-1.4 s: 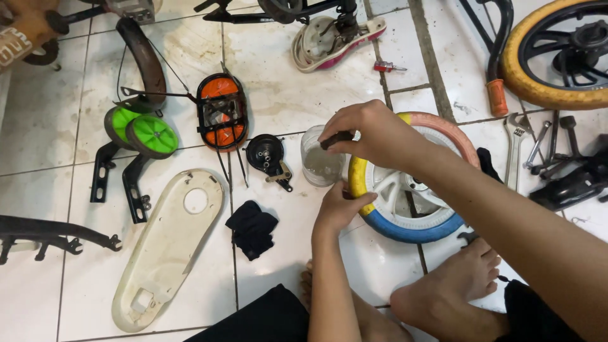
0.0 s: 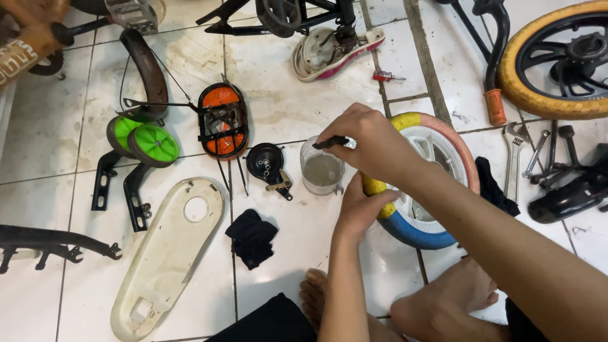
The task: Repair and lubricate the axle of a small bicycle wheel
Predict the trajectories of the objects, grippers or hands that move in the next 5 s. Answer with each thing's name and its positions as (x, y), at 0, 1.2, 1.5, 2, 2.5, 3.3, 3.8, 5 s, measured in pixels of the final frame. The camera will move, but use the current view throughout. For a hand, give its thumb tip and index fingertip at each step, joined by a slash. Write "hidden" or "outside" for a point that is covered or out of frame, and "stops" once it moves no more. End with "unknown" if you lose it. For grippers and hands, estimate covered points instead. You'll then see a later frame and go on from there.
small wheel with yellow, pink and blue tire: (421, 181) (427, 149) (432, 145) (428, 148) (429, 147) (422, 157) (409, 157) (432, 147)
small dark piece of sandpaper: (332, 143) (434, 153) (441, 150) (430, 159) (426, 166) (420, 176) (413, 171) (438, 154)
left hand: (404, 190)/(374, 168) (421, 164)/(407, 145) (429, 164)/(414, 147) (429, 163)/(413, 140) (448, 141)/(413, 126) (450, 130)/(418, 134) (419, 134)/(389, 122) (441, 146)/(418, 122)
right hand: (329, 150)/(321, 142) (425, 160)/(425, 147) (436, 156)/(433, 145) (433, 167)/(429, 159) (425, 170)/(423, 169) (423, 179)/(422, 172) (415, 174)/(412, 166) (448, 157)/(436, 154)

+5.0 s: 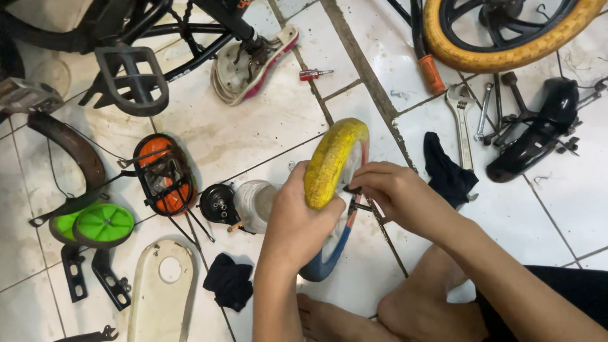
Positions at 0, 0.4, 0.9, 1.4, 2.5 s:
small wheel with yellow, pink and blue tire: (334, 197) (341, 203) (331, 243) (330, 244) (331, 233)
small dark piece of sandpaper: (352, 189) (356, 197) (344, 228) (351, 230) (352, 220)
left hand: (337, 201)/(320, 166) (363, 179)/(343, 200) (357, 207)/(335, 237) (348, 209)/(333, 228) (341, 233)/(314, 171)
right hand: (362, 189)/(350, 189) (361, 195)/(351, 196) (347, 231)/(340, 231) (343, 236)/(335, 232) (350, 225)/(341, 219)

